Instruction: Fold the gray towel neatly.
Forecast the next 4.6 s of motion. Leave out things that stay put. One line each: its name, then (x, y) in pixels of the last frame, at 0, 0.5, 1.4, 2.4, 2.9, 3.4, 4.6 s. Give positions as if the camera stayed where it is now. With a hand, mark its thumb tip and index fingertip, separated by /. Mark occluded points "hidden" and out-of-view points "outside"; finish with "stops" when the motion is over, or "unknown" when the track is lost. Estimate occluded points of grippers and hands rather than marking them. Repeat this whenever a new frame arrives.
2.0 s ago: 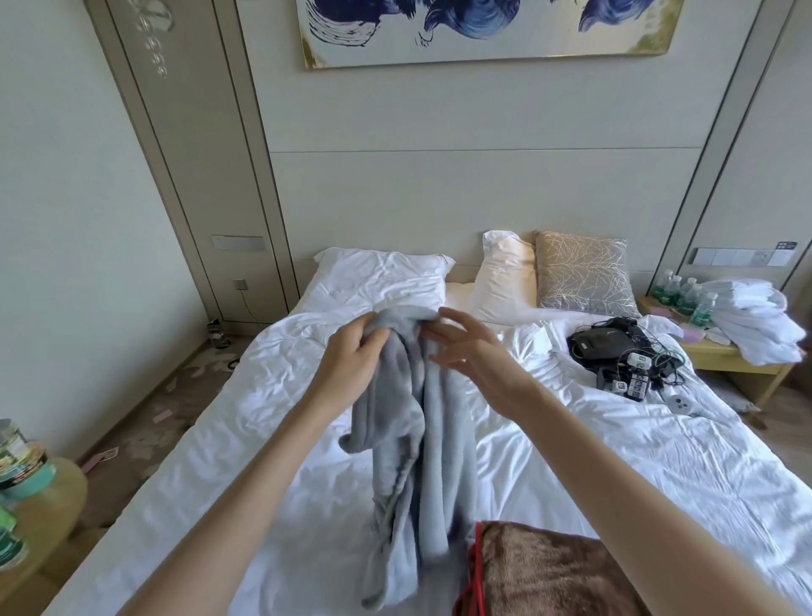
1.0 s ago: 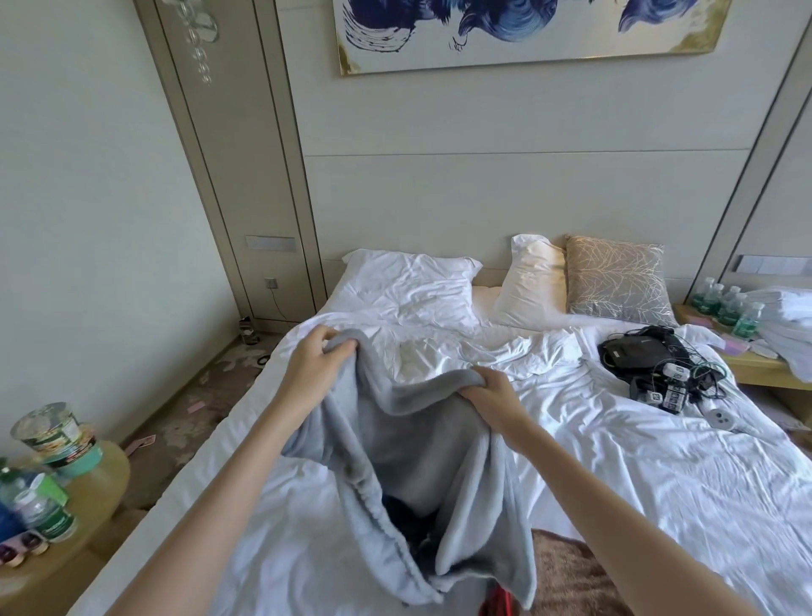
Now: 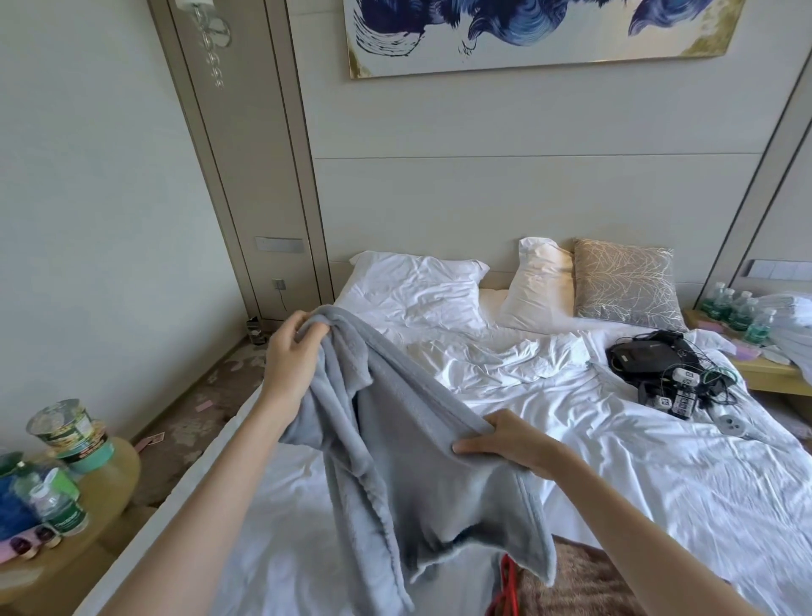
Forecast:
gray towel: (406, 457) (395, 469) (414, 476) (444, 473) (408, 461) (377, 461) (398, 467)
left hand: (322, 324)/(320, 336) (321, 355)/(314, 367) (388, 385)/(354, 396) (437, 359)/(438, 340) (357, 318)/(378, 326) (295, 330)/(315, 339) (285, 344)/(301, 336)
right hand: (450, 448)/(469, 453) (463, 386)/(464, 407) (452, 362)/(453, 362) (434, 343)/(467, 354) (462, 454)/(483, 451) (540, 424)/(528, 411) (554, 421)/(559, 418)

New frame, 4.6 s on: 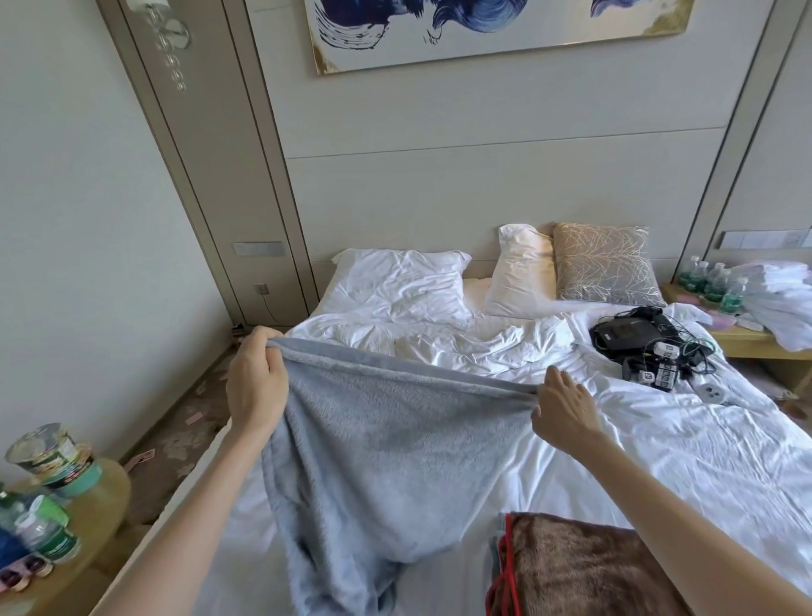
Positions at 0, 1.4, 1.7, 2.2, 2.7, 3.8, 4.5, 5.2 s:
gray towel: (387, 464) (387, 264) (375, 241) (370, 443) (352, 607) outside outside (371, 602)
left hand: (262, 350)/(279, 341) (249, 157)/(258, 142) (233, 180)/(243, 169) (238, 484)/(248, 472) outside outside (319, 529)/(310, 528) (330, 479)/(336, 488)
right hand: (538, 405)/(543, 401) (511, 139)/(516, 146) (518, 186)/(521, 195) (494, 499)/(496, 501) outside outside (358, 523)/(371, 502) (350, 508)/(343, 493)

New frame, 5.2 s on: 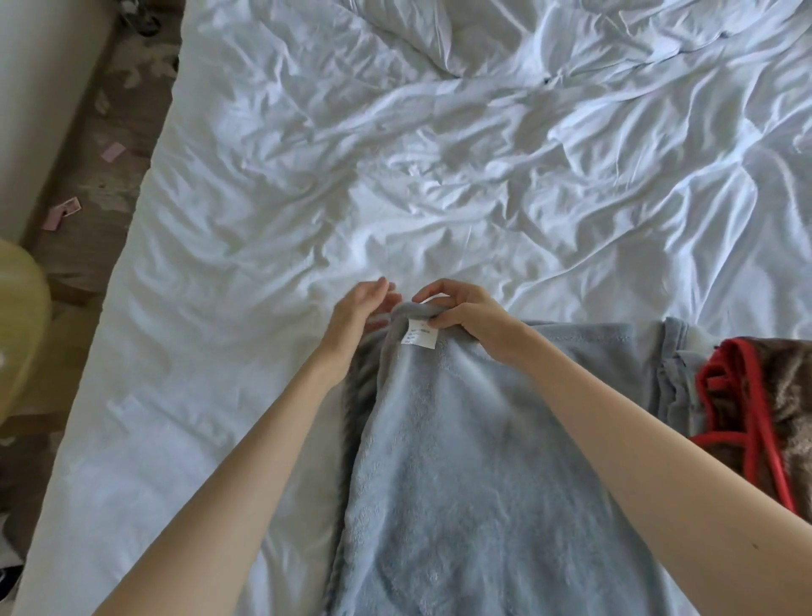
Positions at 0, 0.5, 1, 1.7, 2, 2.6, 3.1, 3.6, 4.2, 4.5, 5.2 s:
gray towel: (501, 476) (489, 476) (496, 476) (508, 533) outside outside hidden hidden hidden hidden (557, 571)
left hand: (389, 281)/(398, 293) (388, 327)/(376, 327) (373, 317)/(372, 308) (461, 354)/(456, 364) (546, 428)/(518, 444) outside unknown
right hand: (435, 330)/(418, 307) (519, 341)/(512, 334) (641, 338)/(637, 327) (529, 382)/(560, 393) (552, 413)/(533, 429) outside unknown

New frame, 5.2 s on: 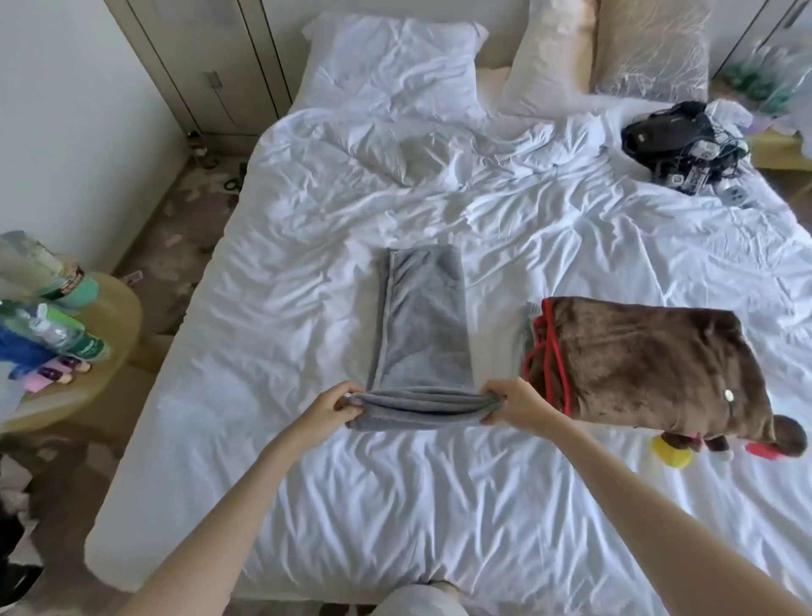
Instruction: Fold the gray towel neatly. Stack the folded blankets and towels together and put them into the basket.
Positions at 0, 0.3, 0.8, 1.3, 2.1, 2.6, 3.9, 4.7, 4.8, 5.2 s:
gray towel: (422, 343) (420, 341) (420, 319) (421, 324) (420, 279) (422, 275) (436, 310) (582, 291) (619, 302) (668, 350)
left hand: (356, 408)/(363, 405) (363, 407)/(370, 406) (384, 339)/(364, 318) (390, 371)/(375, 377) (383, 265)/(374, 269) (393, 263)/(381, 256) (415, 294)/(408, 305) (544, 277)/(528, 268) (578, 290)/(559, 278) (625, 345)/(584, 321)
right hand: (488, 424)/(491, 414) (485, 431)/(481, 425) (464, 345)/(481, 322) (452, 390)/(469, 391) (459, 267)/(474, 273) (452, 277)/(460, 281) (449, 303)/(466, 317) (622, 288)/(637, 292) (660, 298)/(676, 301) (711, 342)/(744, 330)

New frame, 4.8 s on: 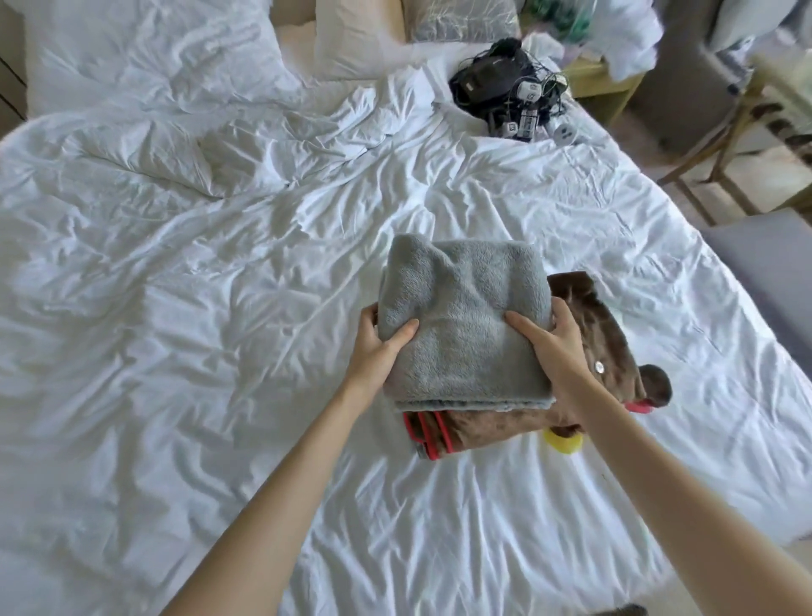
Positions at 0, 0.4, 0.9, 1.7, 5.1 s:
gray towel: (467, 324) (534, 349) (519, 357) (503, 358) hidden
left hand: (417, 323)/(395, 308) (490, 361)/(443, 341) (502, 333)/(489, 303) (482, 340)/(465, 312) unknown
right hand: (506, 312)/(524, 306) (571, 331)/(597, 303) (525, 330)/(517, 300) (529, 332)/(542, 306) unknown

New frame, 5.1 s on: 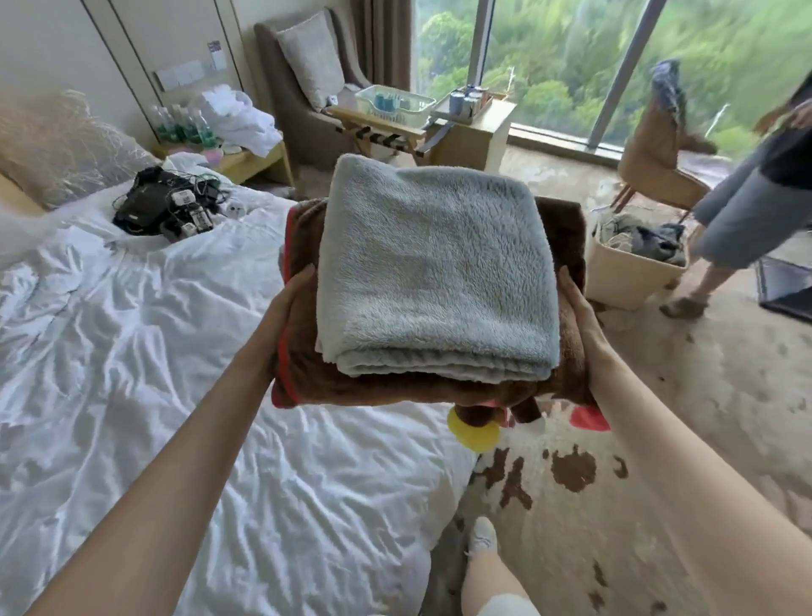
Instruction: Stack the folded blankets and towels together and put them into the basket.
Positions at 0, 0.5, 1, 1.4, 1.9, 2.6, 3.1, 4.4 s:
gray towel: hidden hidden outside outside (790, 128) (717, 63) (636, 39) (606, 10)
folded blanket stack with brown red-trimmed top: hidden hidden (786, 291) (804, 252) (766, 154) (702, 83) (625, 57) (599, 22)

